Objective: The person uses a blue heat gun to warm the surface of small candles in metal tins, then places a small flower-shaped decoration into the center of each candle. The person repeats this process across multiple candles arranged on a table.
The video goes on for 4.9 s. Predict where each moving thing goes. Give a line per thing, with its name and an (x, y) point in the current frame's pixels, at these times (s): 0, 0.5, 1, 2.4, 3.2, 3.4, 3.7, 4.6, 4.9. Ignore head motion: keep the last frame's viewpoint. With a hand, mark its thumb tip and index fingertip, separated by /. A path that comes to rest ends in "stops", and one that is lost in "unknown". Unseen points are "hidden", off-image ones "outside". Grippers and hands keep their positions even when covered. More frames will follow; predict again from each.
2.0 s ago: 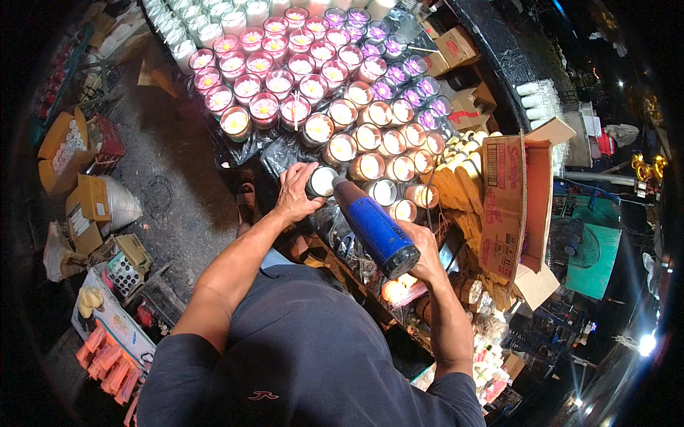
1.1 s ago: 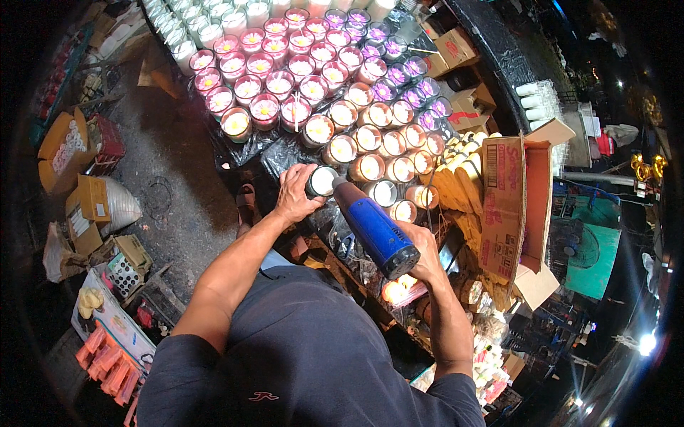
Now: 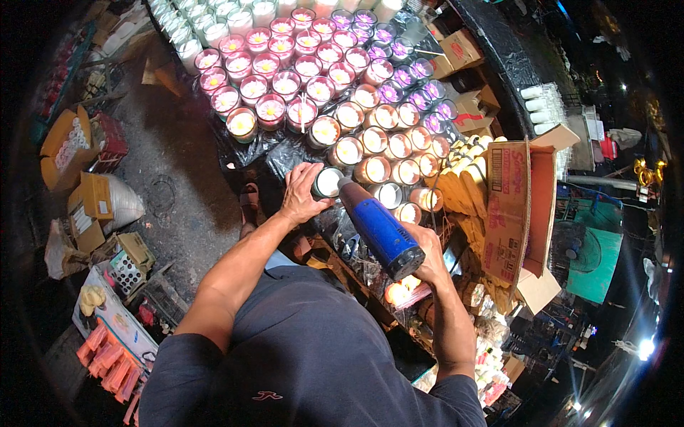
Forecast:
blue heat gun: (382, 230) (382, 229) (381, 228) (385, 228) (385, 230) (385, 230) (384, 230) (393, 218) (392, 218)
right hand: (394, 243)/(392, 226) (394, 243)/(392, 226) (393, 243)/(393, 226) (401, 245)/(396, 229) (398, 247)/(397, 231) (398, 247)/(398, 232) (397, 247)/(397, 233) (401, 247)/(405, 238) (400, 247)/(405, 239)

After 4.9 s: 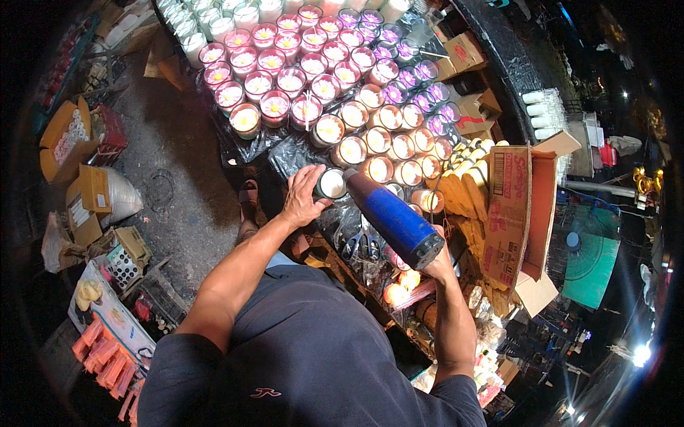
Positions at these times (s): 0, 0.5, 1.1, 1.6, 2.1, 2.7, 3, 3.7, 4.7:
blue heat gun: (394, 219) (394, 224) (395, 224) (417, 227) (411, 185) (412, 157) stops
left hand: (329, 203)/(323, 167) (330, 202)/(324, 167) (329, 201)/(324, 167) (326, 202)/(323, 165) (302, 192)/(308, 171) (325, 192)/(330, 181) stops
right hand: (401, 247)/(406, 240) (403, 250)/(406, 237) (400, 249)/(399, 230) (414, 252)/(428, 219) (412, 215)/(428, 191) (401, 188)/(430, 171) (399, 192)/(429, 173) (348, 196)/(353, 190) (340, 191)/(342, 190)

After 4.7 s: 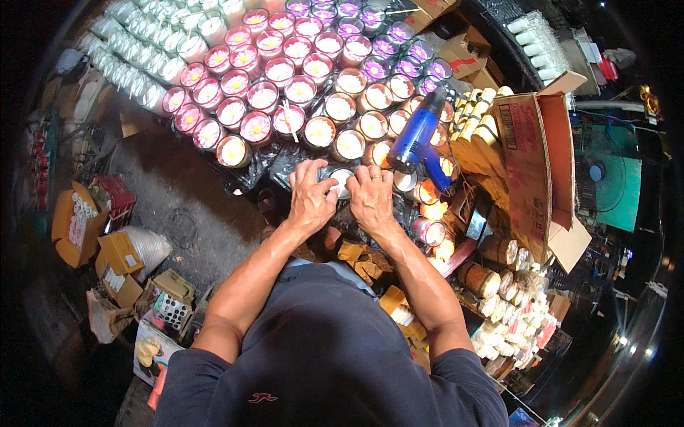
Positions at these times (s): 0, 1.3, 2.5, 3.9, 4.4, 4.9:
left hand: (335, 194)/(335, 184) (342, 192)/(345, 186) (337, 191)/(338, 182) (334, 185)/(333, 180) (332, 184)/(331, 179) (318, 181)/(317, 177)
right hand: (351, 189)/(353, 187) (358, 189)/(359, 185) (357, 186)/(354, 182) (343, 186)/(348, 183) (341, 186)/(346, 183) (513, 225)/(516, 225)

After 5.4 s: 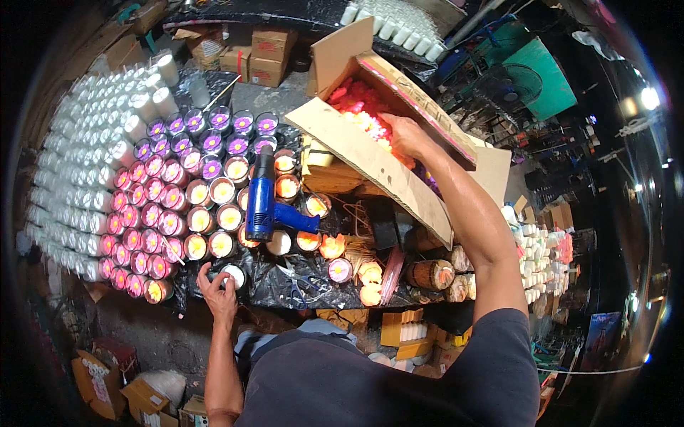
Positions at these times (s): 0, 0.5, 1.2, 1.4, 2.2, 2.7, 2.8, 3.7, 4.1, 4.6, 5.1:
pale yellow and orange flower decoration: hidden hidden (389, 107) (402, 138) (253, 264) (253, 265) (253, 265) (246, 266) stops
right hand: (397, 146)/(383, 116) (387, 124)/(385, 107) (393, 110)/(394, 94) (412, 149)/(408, 107) (255, 268)/(253, 263) (257, 267)/(257, 262) (258, 266)/(257, 262) (250, 272)/(253, 262) stops

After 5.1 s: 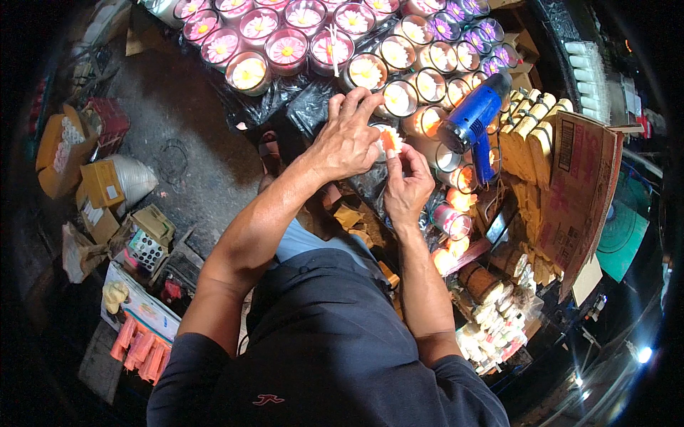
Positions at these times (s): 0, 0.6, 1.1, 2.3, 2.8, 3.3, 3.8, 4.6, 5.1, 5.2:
pale yellow and orange flower decoration: (389, 141) (389, 140) (394, 141) (397, 140) (396, 139) (395, 138) (391, 140) (376, 141) stops
left hand: (373, 146)/(369, 139) (373, 148)/(372, 139) (374, 148)/(373, 140) (374, 149)/(376, 141) (375, 147)/(377, 139) (375, 146)/(376, 139) (375, 145)/(378, 135) (358, 145)/(362, 135) (364, 136)/(372, 123) (361, 138)/(369, 121)
right hand: (391, 152)/(400, 144) (391, 150)/(398, 143) (397, 148)/(398, 142) (400, 148)/(400, 142) (397, 148)/(400, 142) (397, 147)/(399, 142) (392, 149)/(398, 142) (379, 160)/(385, 147) stops

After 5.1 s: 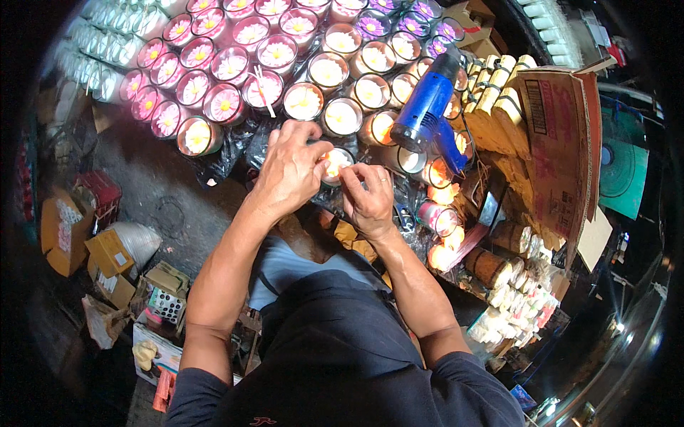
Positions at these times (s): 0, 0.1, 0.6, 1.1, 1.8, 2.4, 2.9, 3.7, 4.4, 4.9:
left hand: (319, 164)/(324, 148) (317, 166)/(321, 148) (328, 163)/(334, 153) (326, 164)/(335, 153) (326, 169)/(334, 161) (325, 168)/(328, 165) (326, 165)/(328, 162) (331, 177)/(328, 165) stops
right hand: (345, 184)/(342, 167) (343, 184)/(342, 168) (338, 182)/(339, 171) (338, 182)/(339, 170) (337, 177)/(341, 169) (331, 176)/(332, 166) (330, 176)/(331, 166) (339, 171)/(342, 167) stops

